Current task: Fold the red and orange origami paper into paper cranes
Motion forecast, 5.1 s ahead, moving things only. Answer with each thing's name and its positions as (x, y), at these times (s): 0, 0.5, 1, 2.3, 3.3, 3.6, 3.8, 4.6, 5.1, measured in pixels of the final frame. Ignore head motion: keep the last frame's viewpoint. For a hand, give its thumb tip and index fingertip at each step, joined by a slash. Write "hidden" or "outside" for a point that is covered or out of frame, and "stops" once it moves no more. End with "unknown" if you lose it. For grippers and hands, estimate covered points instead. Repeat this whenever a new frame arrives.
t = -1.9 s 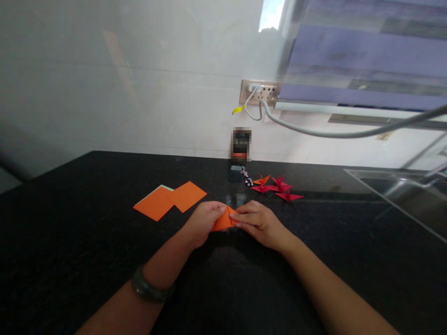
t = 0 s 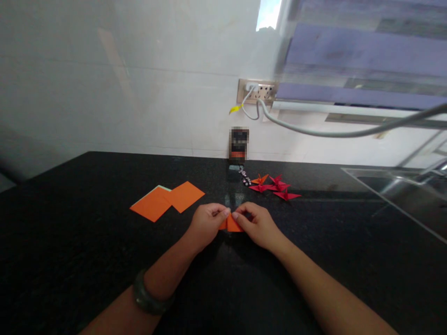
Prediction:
folded orange origami paper: (230, 222) (231, 221) (226, 214) (228, 215) (240, 221) (237, 223) (236, 213) (237, 213) (235, 207)
left hand: (230, 211)/(231, 216) (230, 208)/(231, 214) (225, 202)/(226, 205) (226, 206)/(226, 212) (235, 210)/(232, 227) (234, 212)/(232, 226) (229, 204)/(227, 218) (236, 216)/(233, 220) (234, 211)/(229, 219)
right hand: (235, 214)/(235, 218) (239, 218)/(236, 223) (232, 215)/(234, 219) (231, 218)/(231, 219) (243, 219)/(236, 220) (239, 220)/(234, 212) (246, 199)/(239, 201) (235, 214)/(236, 207) (235, 211)/(236, 213)

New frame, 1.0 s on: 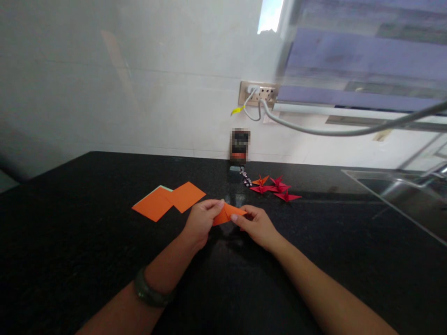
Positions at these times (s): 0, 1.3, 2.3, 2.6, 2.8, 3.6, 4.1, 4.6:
folded orange origami paper: (228, 214) (230, 215) (241, 222) (239, 224) (237, 214) (239, 214) (237, 208) (236, 216)
left hand: (227, 202)/(228, 206) (227, 207)/(227, 212) (236, 211)/(234, 228) (236, 212)/(233, 226) (230, 205)/(229, 219) (238, 216)/(235, 220) (236, 211)/(230, 220) (238, 214)/(228, 223)
right hand: (234, 216)/(235, 219) (233, 219)/(233, 220) (244, 220)/(238, 221) (240, 220)/(235, 212) (248, 200)/(240, 202) (237, 215)/(237, 208) (237, 212)/(237, 214) (238, 213)/(236, 221)

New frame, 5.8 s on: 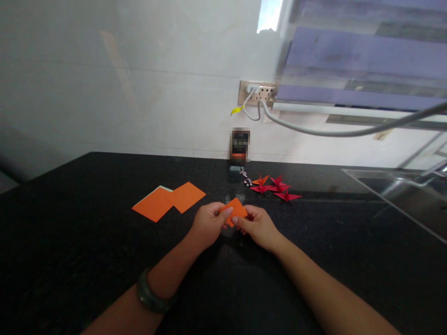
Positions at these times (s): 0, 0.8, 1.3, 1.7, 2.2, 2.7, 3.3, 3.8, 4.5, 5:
folded orange origami paper: (234, 210) (232, 210) (238, 221) (229, 208) (233, 210) (234, 215) stops
left hand: (233, 209)/(233, 215) (230, 207)/(230, 215) (238, 216)/(237, 218) (228, 205)/(227, 206) (232, 209)/(231, 208) (231, 206)/(235, 207) (230, 207)/(234, 210) (231, 207)/(232, 211) (230, 206)/(229, 208) (237, 217)/(230, 216)
right hand: (231, 219)/(236, 221) (239, 206)/(244, 220) (239, 209)/(239, 220) (241, 205)/(243, 209) (240, 209)/(239, 208) (241, 209)/(235, 206) (237, 220)/(227, 214) (235, 223)/(226, 220) (231, 218)/(237, 220) (232, 222)/(240, 228)

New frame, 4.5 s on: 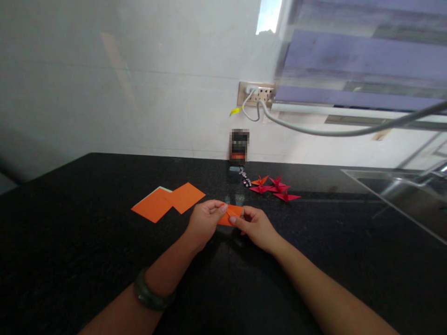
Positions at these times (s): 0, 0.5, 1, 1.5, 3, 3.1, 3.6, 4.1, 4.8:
folded orange origami paper: (231, 215) (231, 217) (230, 220) (234, 225) (226, 210) (227, 210) (229, 208) (234, 210) (235, 211)
left hand: (230, 207)/(229, 208) (237, 217)/(229, 216) (228, 201)/(230, 217) (235, 214)/(232, 222) (227, 205)/(229, 211) (227, 206)/(229, 212) (230, 210)/(234, 211) (236, 213)/(238, 216) (238, 219)/(241, 215)
right hand: (231, 218)/(236, 220) (231, 223)/(239, 229) (231, 224)/(237, 228) (232, 217)/(237, 228) (233, 227)/(231, 215) (235, 225)/(231, 216) (237, 220)/(232, 218) (240, 211)/(239, 216) (241, 211)/(241, 218)

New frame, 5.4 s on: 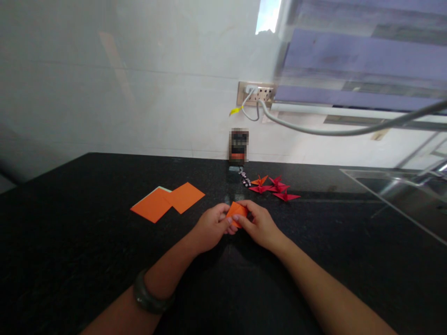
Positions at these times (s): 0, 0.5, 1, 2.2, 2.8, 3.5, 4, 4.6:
folded orange origami paper: (237, 213) (238, 219) (239, 224) (238, 223) (237, 222) (235, 216) (233, 216) (230, 209)
left hand: (235, 217)/(237, 216) (232, 214)/(232, 215) (233, 216)/(235, 217) (234, 214)/(229, 229) (234, 212)/(229, 226) (229, 205)/(226, 220) (229, 205)/(227, 219) (234, 208)/(236, 217)
right hand: (236, 216)/(236, 206) (229, 226)/(234, 227) (230, 223)/(236, 229) (231, 223)/(236, 232) (230, 228)/(235, 228) (231, 223)/(232, 230) (236, 214)/(231, 222) (234, 219)/(226, 215)

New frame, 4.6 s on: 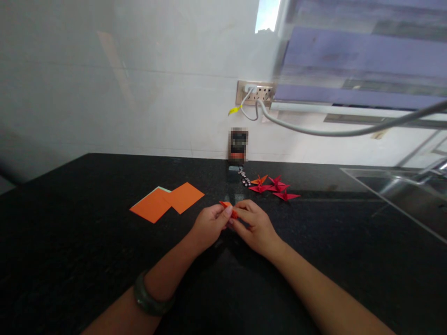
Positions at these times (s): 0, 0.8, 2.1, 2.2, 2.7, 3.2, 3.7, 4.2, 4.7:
folded orange origami paper: (229, 209) (231, 218) (229, 220) (228, 220) (226, 222) (226, 220) (231, 218) stops
right hand: (233, 219)/(226, 215) (235, 211)/(235, 214) (236, 218)/(225, 208) (235, 220)/(224, 208) (233, 221)/(223, 210) (234, 220)/(225, 210) (240, 210)/(231, 209) (240, 211)/(233, 208) (239, 211)/(235, 214)

